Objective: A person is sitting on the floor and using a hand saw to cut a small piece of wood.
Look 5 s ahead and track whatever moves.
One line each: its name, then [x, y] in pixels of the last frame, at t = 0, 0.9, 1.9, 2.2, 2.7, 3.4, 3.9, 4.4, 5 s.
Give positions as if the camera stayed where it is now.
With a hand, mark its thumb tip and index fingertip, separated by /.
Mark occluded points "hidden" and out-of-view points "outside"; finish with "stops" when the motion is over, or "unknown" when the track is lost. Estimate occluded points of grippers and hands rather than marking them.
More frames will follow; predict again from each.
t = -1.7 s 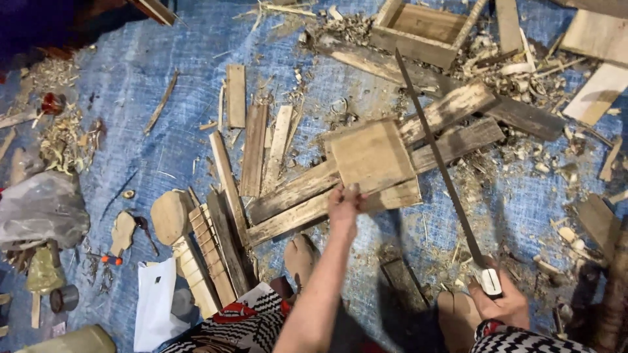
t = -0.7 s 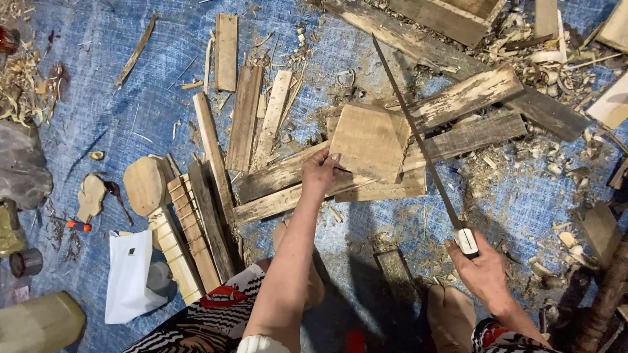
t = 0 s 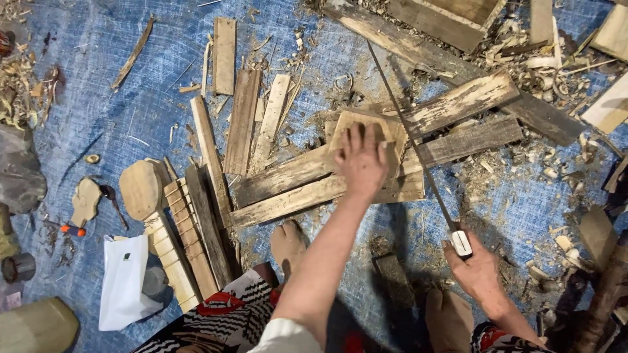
hand saw with white-wrapped handle: [419, 159] [417, 148] [417, 147] [421, 157] [416, 140] [417, 148] [420, 145] [418, 144] [408, 129]
left hand: [379, 144]/[365, 123] [393, 145]/[379, 122] stops
right hand: [450, 248]/[456, 226] [447, 236]/[454, 216] [451, 240]/[457, 218] [451, 243]/[459, 220] [440, 231]/[455, 211] [440, 231]/[452, 212] [443, 236]/[456, 216] [446, 240]/[457, 217] [439, 225]/[450, 205]

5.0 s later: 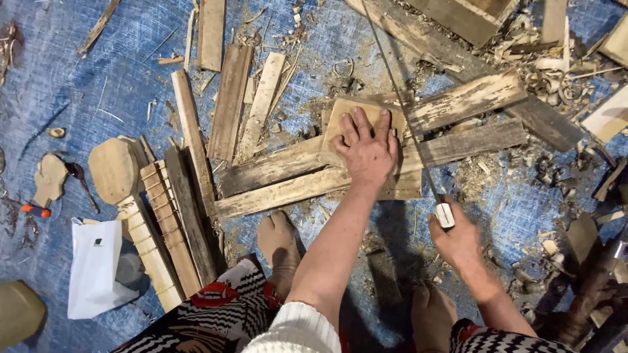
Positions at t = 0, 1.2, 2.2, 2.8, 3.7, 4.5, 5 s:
hand saw with white-wrapped handle: [407, 121] [418, 151] [404, 123] [412, 138] [416, 140] [413, 134] [412, 126]
right hand: [432, 221]/[443, 201] [447, 248]/[457, 226] [429, 225]/[440, 204] [436, 239]/[447, 216] [439, 235]/[448, 216] [440, 238]/[449, 218] [434, 227]/[446, 206]

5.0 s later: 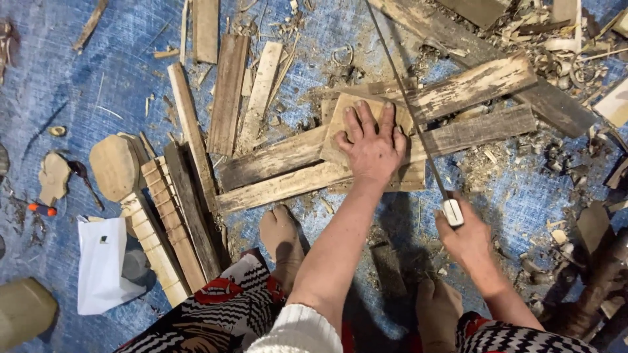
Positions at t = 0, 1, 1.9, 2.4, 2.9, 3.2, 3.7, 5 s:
hand saw with white-wrapped handle: [412, 118] [417, 121] [408, 102] [472, 103] outside [448, 18] [418, 113] [433, 137]
small square wooden board: [366, 130] [367, 130] [363, 123] [402, 118] [369, 118] [369, 118] [349, 120] [361, 132]
left hand: [396, 130]/[389, 106] [398, 127]/[392, 106] [396, 120]/[391, 100] [385, 101]/[381, 87] [333, 109]/[336, 79] [342, 130]/[340, 104] [390, 124]/[376, 98] [406, 128]/[394, 97]
right hand: [439, 221]/[450, 199] [440, 222]/[452, 199] [440, 210]/[451, 187] [509, 184]/[521, 168] outside [508, 147]/[509, 132] [445, 212]/[455, 189] [445, 238]/[459, 223]

